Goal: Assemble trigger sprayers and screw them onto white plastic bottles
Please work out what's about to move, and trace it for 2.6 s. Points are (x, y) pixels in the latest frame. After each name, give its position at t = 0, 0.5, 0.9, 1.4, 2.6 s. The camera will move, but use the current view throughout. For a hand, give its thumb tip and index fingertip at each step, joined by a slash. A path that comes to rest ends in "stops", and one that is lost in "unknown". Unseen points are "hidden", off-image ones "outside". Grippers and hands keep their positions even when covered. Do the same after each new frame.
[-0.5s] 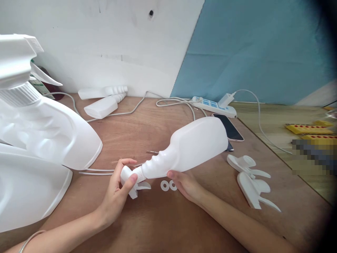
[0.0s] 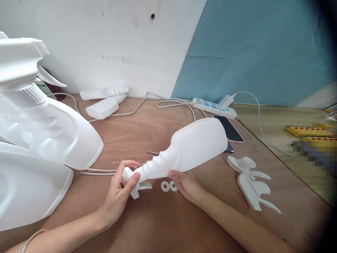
white plastic bottle with trigger sprayer: (181, 153) (180, 150) (148, 153) (149, 168) (146, 164)
left hand: (137, 172)/(137, 166) (142, 178)/(135, 170) (154, 199)/(155, 180) (150, 211)/(161, 183) (141, 195)/(146, 202)
right hand: (168, 171)/(161, 154) (168, 169)/(163, 158) (151, 150)/(151, 144) (144, 145)/(149, 141) (149, 143)/(154, 142)

